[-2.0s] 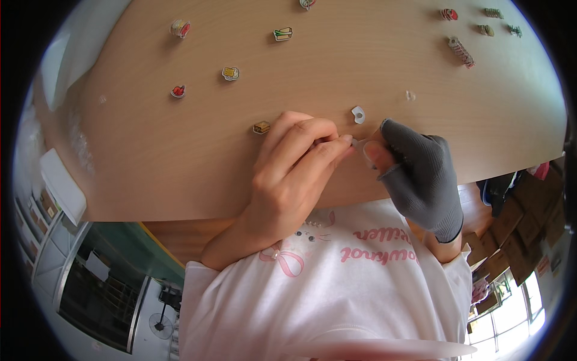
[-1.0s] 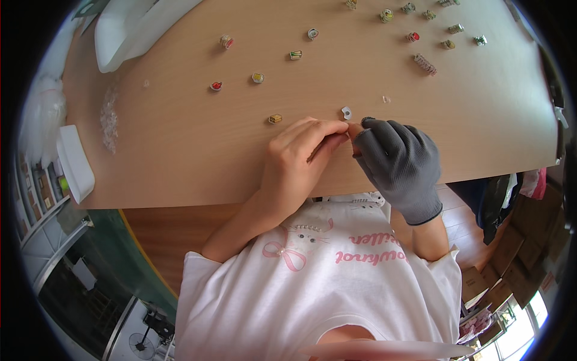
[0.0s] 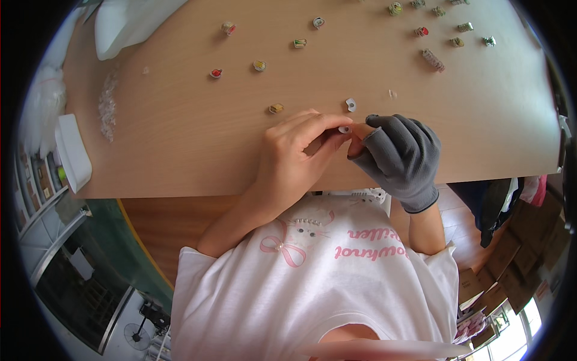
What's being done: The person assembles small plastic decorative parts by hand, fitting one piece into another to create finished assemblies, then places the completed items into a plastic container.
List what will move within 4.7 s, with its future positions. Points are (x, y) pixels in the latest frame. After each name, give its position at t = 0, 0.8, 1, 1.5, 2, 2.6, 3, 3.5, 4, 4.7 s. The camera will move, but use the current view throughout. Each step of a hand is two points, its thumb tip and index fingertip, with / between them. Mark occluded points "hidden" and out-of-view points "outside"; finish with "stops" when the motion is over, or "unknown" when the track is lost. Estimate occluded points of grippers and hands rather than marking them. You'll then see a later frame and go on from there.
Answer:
small glue bottle with red label: hidden hidden (379, 153) (389, 156) (401, 109) (434, 135) (407, 134) (361, 135) (387, 122) (326, 106)
white-backed acrylic charm: (343, 129) (347, 128) (349, 133) (357, 136) (327, 100) (357, 79) (376, 66) stops
left hand: (342, 136)/(347, 120) (337, 131)/(351, 115) (336, 135)/(350, 122) (349, 138)/(359, 123) (319, 104)/(322, 89) (372, 88)/(386, 67) (193, 121)/(188, 102) (230, 116)/(217, 99) (282, 118)/(273, 106) (279, 124)/(277, 99)
right hand: (351, 149)/(364, 137) (358, 151)/(360, 137) (355, 155)/(362, 138) (359, 151)/(372, 139) (392, 105)/(403, 97) (415, 121)/(422, 120) (246, 152)/(240, 136) (329, 113)/(320, 100) (378, 126)/(382, 117) (338, 108)/(342, 111)

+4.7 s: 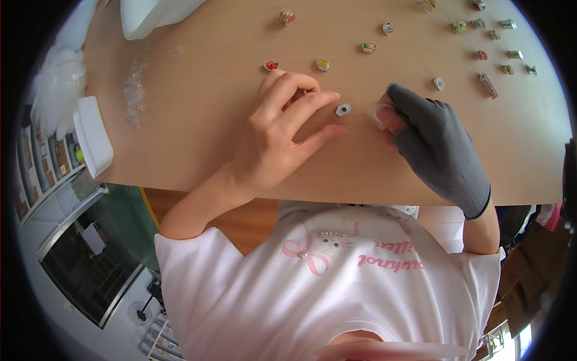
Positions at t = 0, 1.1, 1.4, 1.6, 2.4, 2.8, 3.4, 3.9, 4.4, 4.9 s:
small glue bottle with red label: (383, 115) (374, 117) (364, 114) (370, 117) (401, 147) (431, 133) (425, 141) (419, 148) (399, 113) (395, 116)
yellow cake charm: (343, 109) (356, 118) (346, 112) (354, 118) (355, 118) (365, 108) (379, 94) (378, 100) (376, 105) (382, 106)
green sandwich charm: (369, 48) (369, 48) (369, 48) (369, 48) (369, 48) (369, 48) (365, 48) (392, 51) stops
left hand: (331, 126)/(336, 100) (342, 129)/(342, 115) (334, 125)/(332, 108) (341, 130)/(340, 114) (343, 122)/(344, 109) (396, 117)/(407, 108) (352, 56)/(358, 39) (367, 95)/(388, 80) (360, 114)/(364, 99) (368, 116)/(366, 103)
right hand: (396, 119)/(399, 123) (382, 119)/(393, 121) (372, 111)/(376, 109) (373, 118)/(379, 116) (391, 154)/(396, 142) (423, 139)/(429, 129) (389, 157)/(392, 133) (408, 154)/(413, 149) (405, 106)/(415, 122) (397, 112)/(405, 121)

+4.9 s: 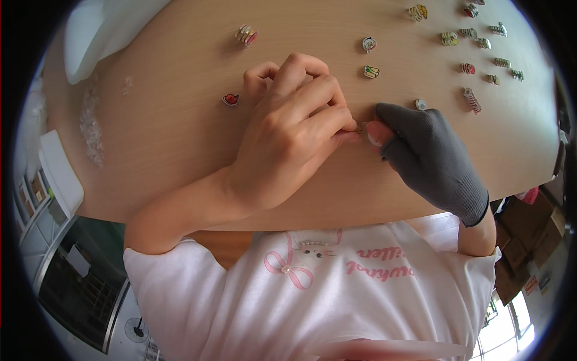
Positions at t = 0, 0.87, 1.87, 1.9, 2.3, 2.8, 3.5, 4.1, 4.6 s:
small glue bottle with red label: (371, 134) (376, 130) (376, 134) (376, 133) hidden hidden (417, 159) (416, 140) (401, 125)
yellow cake charm: (359, 127) (360, 125) (363, 127) (362, 125) (364, 129) hidden hidden (424, 59) (424, 59)
green sandwich charm: (371, 71) (371, 71) (371, 71) (371, 71) (371, 71) (371, 71) (372, 74) (372, 75) (371, 97)
left hand: (343, 137)/(342, 127) (345, 128)/(344, 121) (346, 127)/(346, 119) (346, 126)/(347, 119) (351, 131)/(348, 124) (345, 125)/(357, 119) (389, 82)/(402, 73) (350, 77)/(359, 62) (355, 92)/(351, 85)
right hand: (374, 132)/(382, 138) (376, 126)/(387, 141) (377, 130)/(385, 136) (376, 130)/(385, 135) (392, 147)/(386, 127) (375, 133)/(379, 136) (400, 154)/(412, 155) (411, 151)/(415, 134) (401, 134)/(408, 125)

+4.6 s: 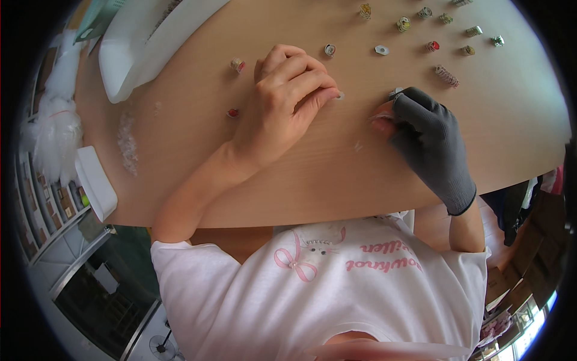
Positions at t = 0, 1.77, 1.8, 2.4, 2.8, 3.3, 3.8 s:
small glue bottle with red label: (383, 118) (376, 107) (376, 107) (370, 119) (363, 119) stops
green sandwich charm: (339, 95) hidden hidden (335, 108) stops
left hand: (333, 96)/(327, 91) (331, 120)/(334, 106) (331, 123)/(335, 109) (326, 119)/(334, 102) (327, 124)/(330, 108) (330, 126)/(327, 112) (329, 129)/(327, 116)
right hand: (385, 127)/(389, 116) (384, 107)/(381, 109) (384, 107)/(380, 109) (374, 118)/(382, 125) (365, 112)/(378, 124) (359, 113)/(372, 131) (357, 106)/(371, 132)

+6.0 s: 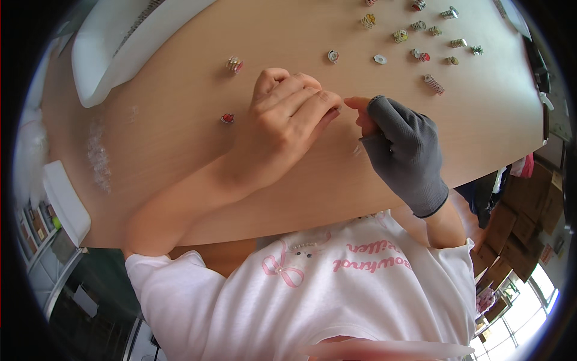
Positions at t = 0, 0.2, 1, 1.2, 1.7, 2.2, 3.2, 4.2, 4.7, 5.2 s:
small glue bottle with red label: hidden hidden hidden (358, 129) (376, 138) (381, 133) (392, 123) (360, 98) (350, 108) (352, 114)
green sandwich charm: hidden hidden hidden (333, 94) (340, 102) (357, 97) (390, 90) hidden hidden hidden
coffee cup charm: (333, 56) (333, 56) (333, 56) (333, 56) (333, 56) (321, 61) hidden (328, 109) (336, 109) (339, 111)
left hand: (329, 113)/(335, 105) (329, 109)/(340, 99) (324, 106)/(333, 97) (323, 99)/(331, 89) (331, 109)/(344, 90) (322, 58)/(316, 57) (328, 98)/(325, 90) (315, 118)/(315, 97) (321, 119)/(320, 109) (325, 119)/(321, 110)
right hand: (362, 117)/(354, 111) (345, 121)/(352, 114) (330, 114)/(345, 105) (344, 121)/(355, 118) (358, 142)/(368, 138) (360, 122)/(362, 109) (387, 130)/(385, 116) (360, 105)/(361, 104) (354, 104)/(364, 115) (356, 108)/(365, 118)

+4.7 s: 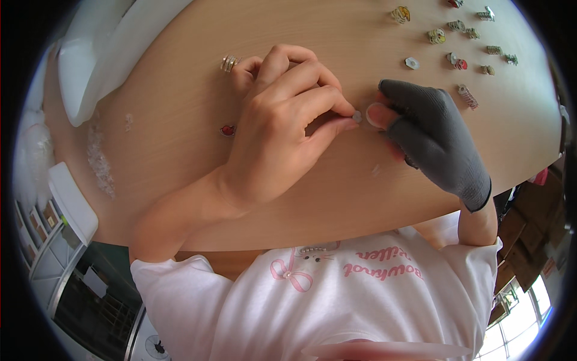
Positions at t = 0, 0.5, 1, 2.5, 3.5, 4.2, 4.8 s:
small glue bottle with red label: (372, 116) (373, 122) (365, 112) hidden (408, 111) (406, 119) (404, 126)
coffee cup charm: (356, 116) (359, 119) (355, 114) (350, 91) (349, 86) (359, 94) (368, 102)
left hand: (338, 125)/(338, 115) (342, 125)/(338, 117) (336, 118)/(333, 107) (347, 96)/(356, 81) (342, 92)/(350, 79) (341, 107)/(365, 92) (346, 106)/(371, 95)
right hand: (377, 112)/(387, 124) (379, 117)/(389, 127) (379, 119)/(375, 123) (355, 107)/(366, 100) (379, 110)/(394, 104) (378, 115)/(370, 109) (374, 125)/(389, 113)

